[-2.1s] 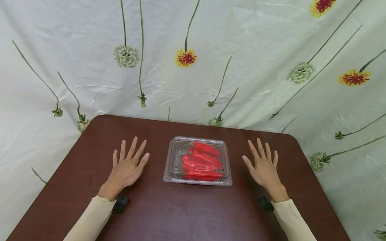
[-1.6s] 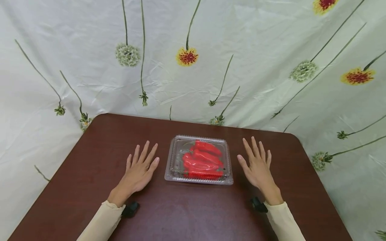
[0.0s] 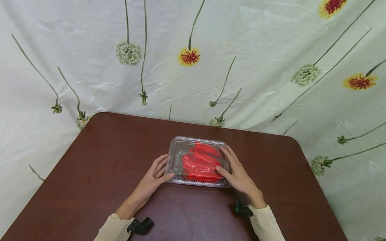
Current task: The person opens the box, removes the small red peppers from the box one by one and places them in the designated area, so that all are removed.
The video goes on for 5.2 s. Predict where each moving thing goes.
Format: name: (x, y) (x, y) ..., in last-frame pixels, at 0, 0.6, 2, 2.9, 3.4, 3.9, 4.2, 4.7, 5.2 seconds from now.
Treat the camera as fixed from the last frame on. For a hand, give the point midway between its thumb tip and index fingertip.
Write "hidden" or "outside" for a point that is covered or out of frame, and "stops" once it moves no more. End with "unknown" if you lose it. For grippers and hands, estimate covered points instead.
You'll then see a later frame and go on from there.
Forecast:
left hand: (164, 163) (167, 166) (167, 174) (164, 180) (168, 168) (169, 167) stops
right hand: (211, 157) (210, 158) (210, 157) (211, 157) (211, 157) (221, 160) (220, 169) stops

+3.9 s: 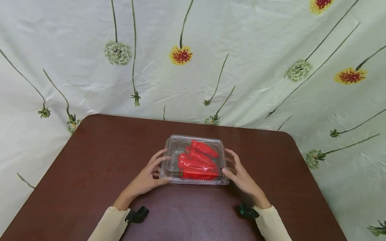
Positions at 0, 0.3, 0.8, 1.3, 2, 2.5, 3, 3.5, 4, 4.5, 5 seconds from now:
right hand: (217, 158) (216, 168) (214, 167) (213, 168) (213, 173) (214, 177) (217, 178) (218, 175) (218, 174) (200, 169) (188, 170)

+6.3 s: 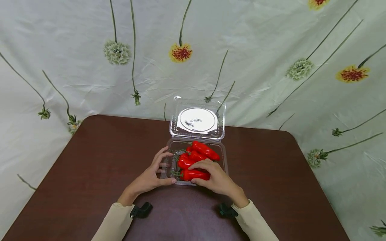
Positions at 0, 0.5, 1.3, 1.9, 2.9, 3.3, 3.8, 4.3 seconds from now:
small red pepper: (197, 175) (198, 174) (206, 166) (218, 162) (235, 157) (237, 157) stops
right hand: (182, 175) (183, 173) (192, 164) (203, 154) (223, 147) (226, 147) (226, 149) (228, 151)

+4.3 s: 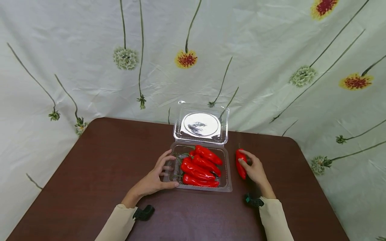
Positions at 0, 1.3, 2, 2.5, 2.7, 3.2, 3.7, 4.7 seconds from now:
right hand: (231, 155) (235, 153) (216, 153) (193, 164) (187, 165) (179, 169) stops

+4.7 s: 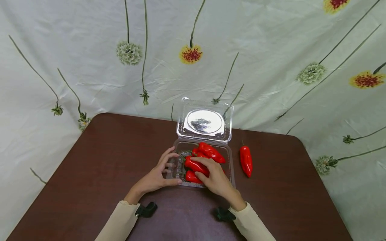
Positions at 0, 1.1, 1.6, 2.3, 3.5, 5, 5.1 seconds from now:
small red pepper: (199, 167) (210, 159) (222, 156) (237, 155) (256, 157) (259, 160) (259, 160)
right hand: (185, 166) (199, 159) (208, 154) (224, 150) (244, 148) (249, 151) (249, 152)

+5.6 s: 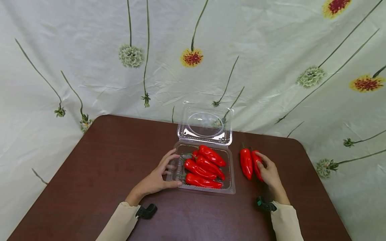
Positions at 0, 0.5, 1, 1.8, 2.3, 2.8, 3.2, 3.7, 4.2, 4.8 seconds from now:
right hand: (248, 156) (250, 156) (250, 156) (252, 153) (237, 153) (223, 157) (208, 167) (195, 176) (192, 180) (191, 180)

